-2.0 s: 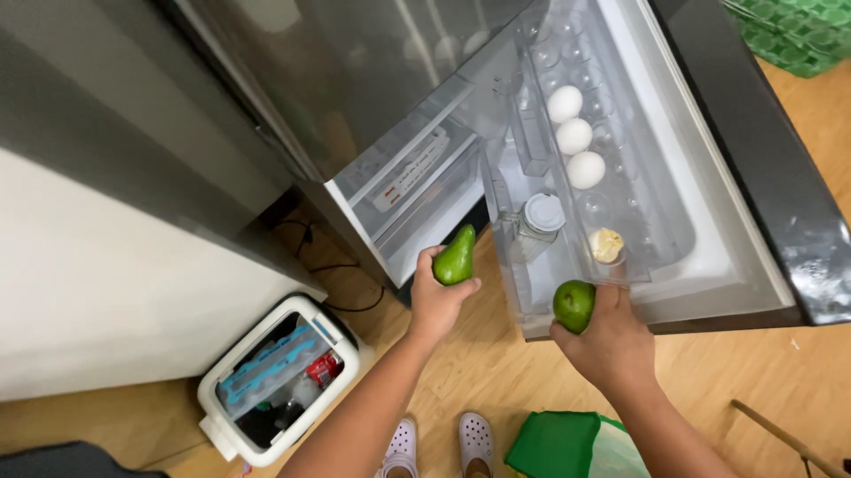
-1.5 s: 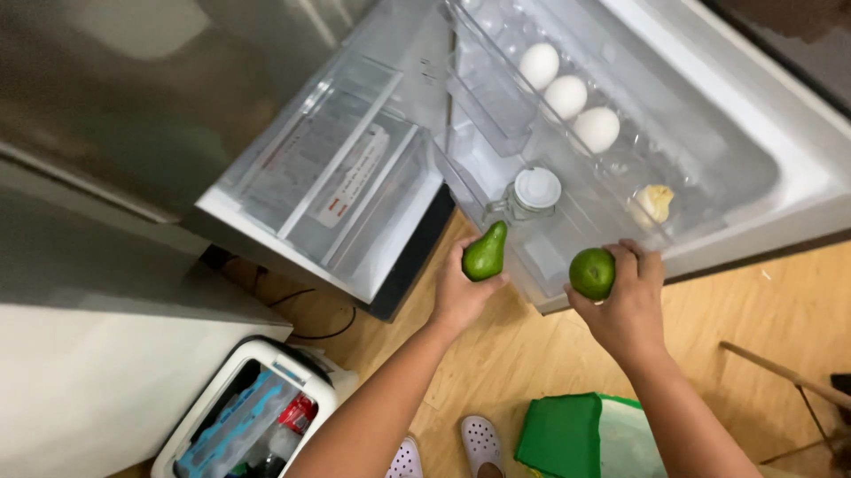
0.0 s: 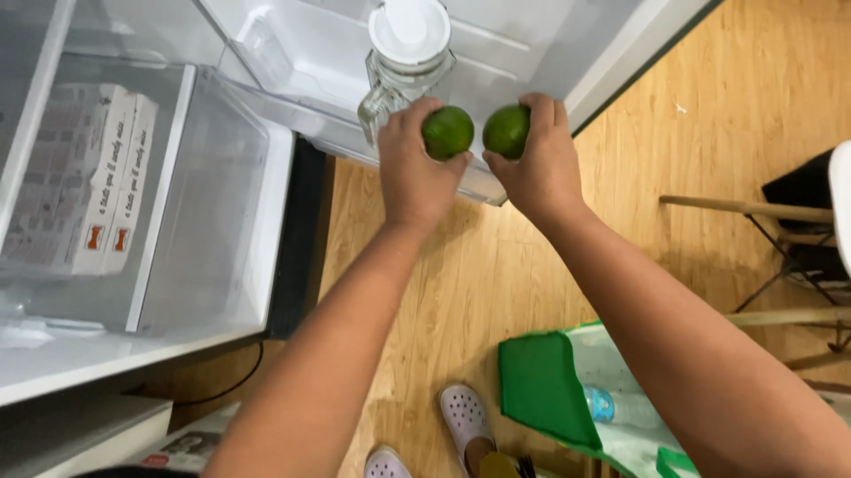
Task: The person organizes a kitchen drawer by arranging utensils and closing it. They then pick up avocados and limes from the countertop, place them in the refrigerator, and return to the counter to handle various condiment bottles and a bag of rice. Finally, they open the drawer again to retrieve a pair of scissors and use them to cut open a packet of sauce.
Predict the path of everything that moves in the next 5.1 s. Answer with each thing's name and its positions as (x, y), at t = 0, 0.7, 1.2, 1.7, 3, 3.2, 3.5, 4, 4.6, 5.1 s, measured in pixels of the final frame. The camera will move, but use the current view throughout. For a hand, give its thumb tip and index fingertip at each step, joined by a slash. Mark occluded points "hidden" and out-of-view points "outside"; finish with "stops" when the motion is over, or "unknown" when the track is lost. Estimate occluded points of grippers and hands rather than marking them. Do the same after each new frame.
slender green avocado: (448, 131) (536, 153) hidden hidden hidden hidden hidden hidden hidden hidden
plump green avocado: (508, 131) (544, 160) (535, 153) (530, 136) hidden hidden hidden hidden hidden hidden
left hand: (467, 157)/(439, 102) (523, 169)/(525, 145) (504, 143)/(509, 128) (503, 146)/(506, 108) (86, 418)/outside outside outside outside unknown
right hand: (489, 155)/(525, 98) (529, 176)/(548, 147) (536, 158)/(546, 132) (534, 141)/(543, 120) (272, 368)/(201, 274) (223, 460)/(132, 362) outside outside unknown

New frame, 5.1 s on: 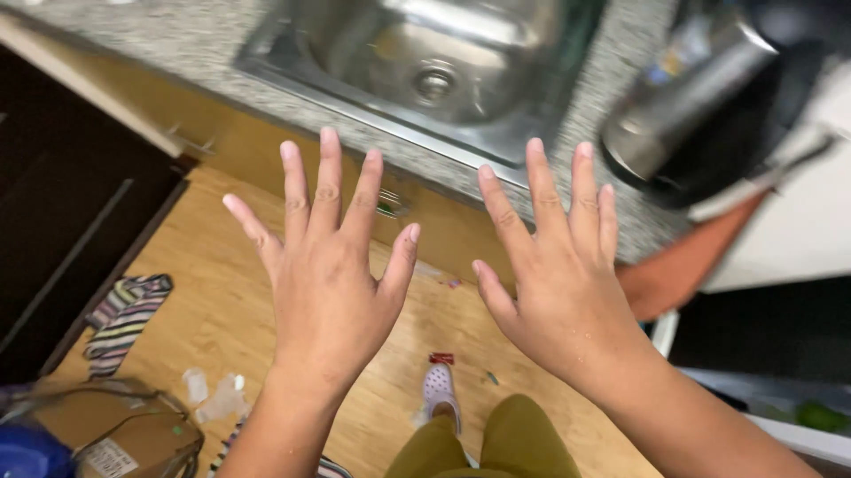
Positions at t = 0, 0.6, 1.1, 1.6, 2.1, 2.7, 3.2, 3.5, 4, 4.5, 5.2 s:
bright green pear-shaped avocado: hidden hidden outside outside outside outside outside outside outside outside (517, 212)
dark green pear-shaped avocado: hidden outside outside outside outside outside outside outside outside (345, 65) (564, 303)
left hand: (411, 232)/(375, 156) (168, 82)/outside outside outside outside outside outside outside outside (238, 7)/outside (496, 237)/(539, 166)
right hand: (478, 271)/(483, 174) (249, 116)/(217, 23) outside outside outside outside outside outside outside (279, 45)/(334, 30) (543, 308)/(601, 276)

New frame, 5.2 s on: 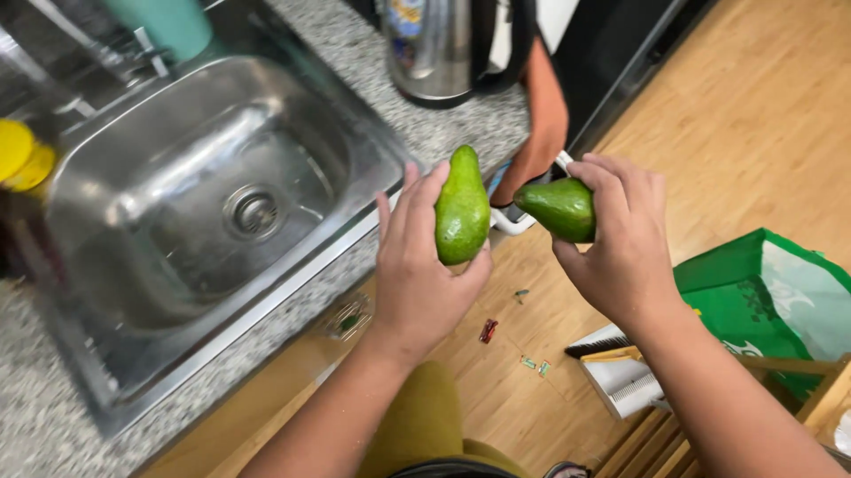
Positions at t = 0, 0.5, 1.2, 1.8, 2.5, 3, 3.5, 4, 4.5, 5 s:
bright green pear-shaped avocado: (461, 208) (658, 50) outside outside outside outside outside outside (754, 21) (736, 29)
dark green pear-shaped avocado: (558, 208) (674, 107) (721, 42) (723, 18) (701, 20) (715, 27) (766, 34) (775, 40) (777, 34) (759, 51)
refrigerator door: (652, 66) (652, 66) (652, 66) (652, 66) outside outside outside outside outside outside
left hand: (481, 243)/(442, 165) (646, 99)/(644, 11) (726, 11)/outside (735, 2)/outside (745, 9)/outside (749, 8)/outside outside (773, 25)/(731, 6) (747, 58)/(708, 47) (723, 71)/(700, 46)
right hand: (564, 232)/(575, 166) (679, 125)/(717, 51) (725, 56)/outside (736, 31)/outside (728, 24)/(734, 10) (730, 42)/(742, 15) (769, 56)/(788, 29) (774, 61)/(794, 32) (762, 47)/(783, 28) (739, 69)/(770, 42)

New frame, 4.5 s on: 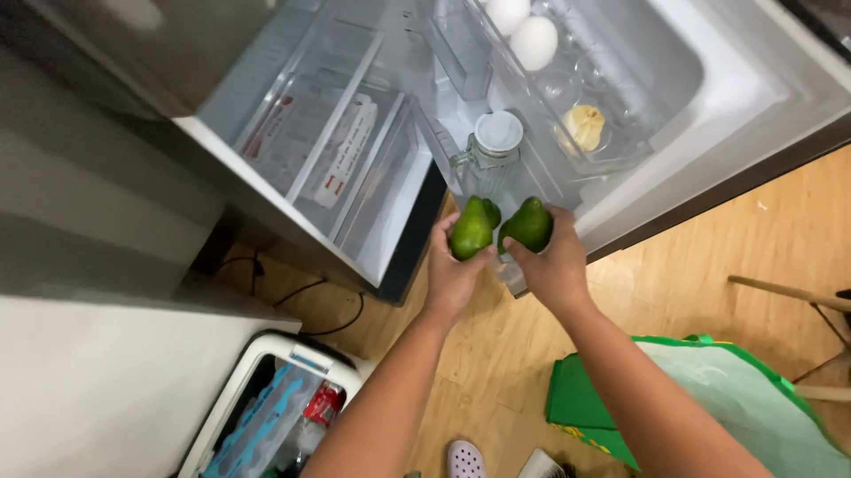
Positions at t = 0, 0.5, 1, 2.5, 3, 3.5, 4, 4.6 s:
bright green pear-shaped avocado: (471, 230) (475, 213) (471, 211) (489, 201) (489, 201) (489, 201) hidden hidden
dark green pear-shaped avocado: (527, 226) (523, 228) (502, 223) (499, 230) (499, 230) (499, 230) (499, 230) hidden
refrigerator door: (625, 126) (590, 151) (590, 151) (551, 153) (560, 151) (577, 182) (560, 185) (500, 226)
left hand: (494, 249)/(461, 216) (491, 237)/(470, 198) (486, 231)/(463, 192) (495, 259)/(486, 216) (488, 254)/(498, 211) (444, 252)/(434, 219) (403, 262)/(376, 236) (402, 277)/(375, 240)
right hand: (507, 241)/(545, 210) (507, 241)/(545, 213) (487, 236)/(521, 208) (546, 244)/(538, 217) (530, 251)/(531, 238) (485, 290)/(475, 262) (470, 316)/(452, 303) (450, 320)/(447, 309)

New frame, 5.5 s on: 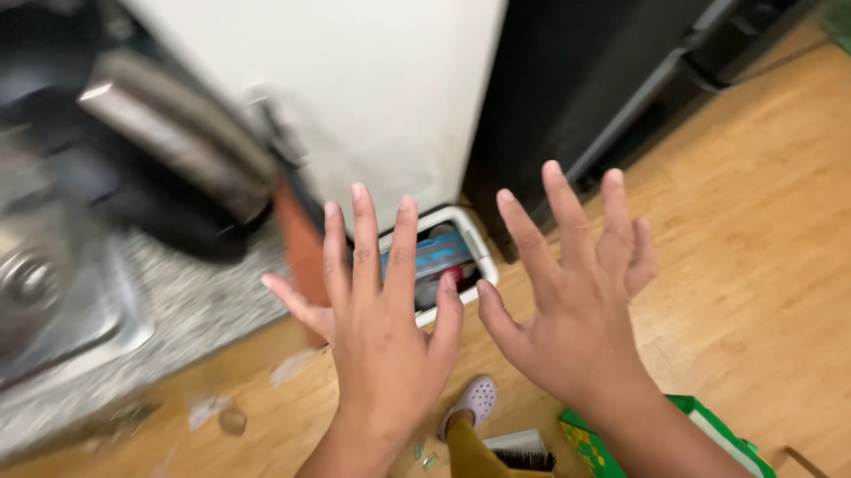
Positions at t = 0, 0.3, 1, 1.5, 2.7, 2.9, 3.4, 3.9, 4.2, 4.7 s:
left hand: (449, 285)/(408, 203) (228, 384)/(144, 312) outside outside outside outside outside outside outside outside
right hand: (484, 287)/(502, 197) (288, 386)/(282, 290) outside outside outside outside outside outside outside outside

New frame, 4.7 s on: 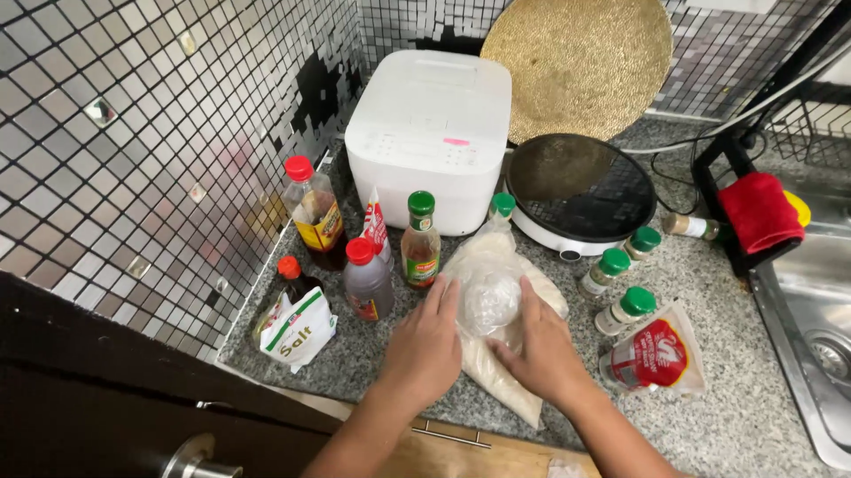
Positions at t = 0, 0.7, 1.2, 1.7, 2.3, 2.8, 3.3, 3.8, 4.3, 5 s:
clear plastic bag of rice: (497, 316) (499, 306) (492, 306) (500, 309) (539, 329) (530, 341) (536, 327) stops
dark sauce bottle with red cap: (368, 280) (368, 280) (368, 280) (368, 280) (368, 280) (368, 280) (368, 280) (354, 276) (354, 274) (408, 281)
glass bottle with green cap: (420, 243) (420, 243) (420, 243) (420, 243) (420, 243) (420, 243) (420, 243) (412, 246) (413, 245) (478, 222)
left hand: (453, 333)/(449, 282) (488, 330)/(467, 271) (489, 332)/(476, 278) (476, 333)/(443, 278) (535, 361)/(512, 295) (481, 352)/(467, 305) (413, 306)/(407, 277) (374, 282)/(330, 263) (376, 270)/(331, 252) (428, 275)/(403, 252)
right hand: (489, 345)/(529, 275) (486, 330)/(537, 267) (495, 319)/(531, 274) (514, 313)/(536, 286) (553, 307)/(577, 289) (550, 334)/(576, 292) (454, 296)/(462, 252) (411, 246)/(441, 207) (400, 236)/(423, 208) (471, 210)/(487, 196)

